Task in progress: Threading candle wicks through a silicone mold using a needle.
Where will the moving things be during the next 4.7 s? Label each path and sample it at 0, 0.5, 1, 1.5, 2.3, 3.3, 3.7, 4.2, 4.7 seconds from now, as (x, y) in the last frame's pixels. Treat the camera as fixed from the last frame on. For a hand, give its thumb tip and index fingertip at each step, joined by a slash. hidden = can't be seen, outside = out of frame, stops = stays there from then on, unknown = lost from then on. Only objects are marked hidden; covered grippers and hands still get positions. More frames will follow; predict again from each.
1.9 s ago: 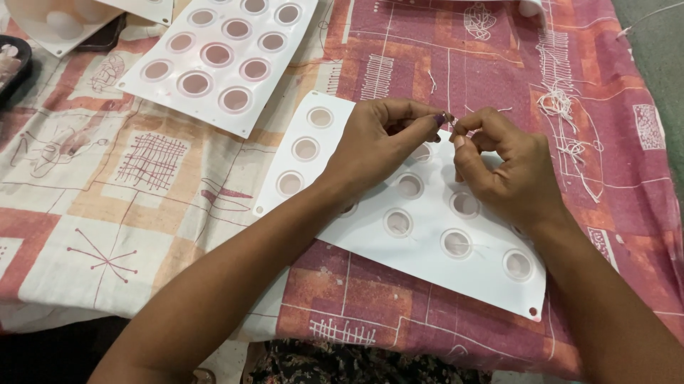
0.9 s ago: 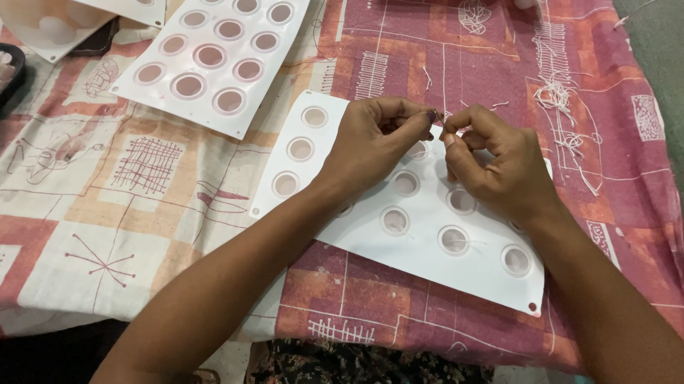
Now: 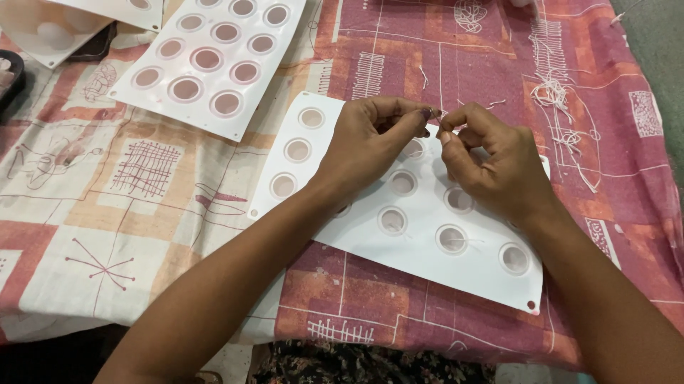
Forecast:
thin metal needle: (438, 122) (436, 123) (433, 111) (455, 96) (451, 100) (418, 128) (427, 141) (432, 143) (434, 146)
short white candle wick: (440, 113) (438, 112) hidden hidden hidden (409, 144) (420, 140) hidden hidden
left hand: (423, 115)/(430, 115) (423, 114)/(431, 114) (411, 103)/(429, 88) (410, 102)/(424, 87) (400, 121)/(395, 119) (404, 129)/(402, 127) (415, 139)/(407, 136) (419, 145)/(410, 136) (446, 178)/(438, 134)
right hand: (449, 137)/(445, 132) (445, 138)/(442, 135) (442, 134)/(440, 127) (463, 117)/(456, 118) (465, 118)/(457, 120) (428, 153)/(435, 126) (433, 157)/(432, 141) (439, 152)/(437, 139) (445, 155)/(446, 140)

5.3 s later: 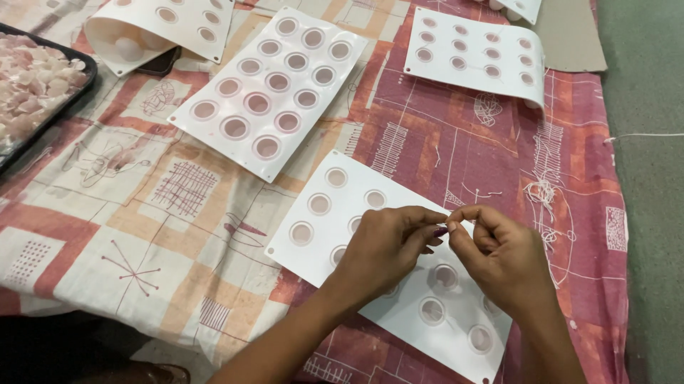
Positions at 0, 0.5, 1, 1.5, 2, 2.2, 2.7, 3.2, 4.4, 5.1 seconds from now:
thin metal needle: (445, 224) (444, 207) (445, 203) (447, 205) (447, 190) (440, 198) (444, 196) (444, 199) (443, 210) (445, 218)
short white candle wick: (441, 225) hidden hidden hidden (430, 190) (433, 189) (440, 191) (442, 192) (443, 199) (445, 210)
left hand: (436, 228)/(447, 216) (441, 209)/(443, 201) (438, 204)/(441, 199) (443, 208)/(442, 201) (428, 193)/(433, 190) (426, 192)/(432, 189) (434, 203)/(436, 192) (436, 199)/(438, 195) (436, 202)/(439, 203) (438, 210)/(441, 212)
right hand: (453, 229)/(454, 223) (445, 211)/(452, 207) (449, 209)/(455, 205) (449, 210)/(458, 207) (462, 207)/(461, 194) (451, 211)/(454, 199) (450, 210)/(453, 198) (453, 215)/(454, 205) (450, 226)/(450, 214) (450, 235)/(450, 224)

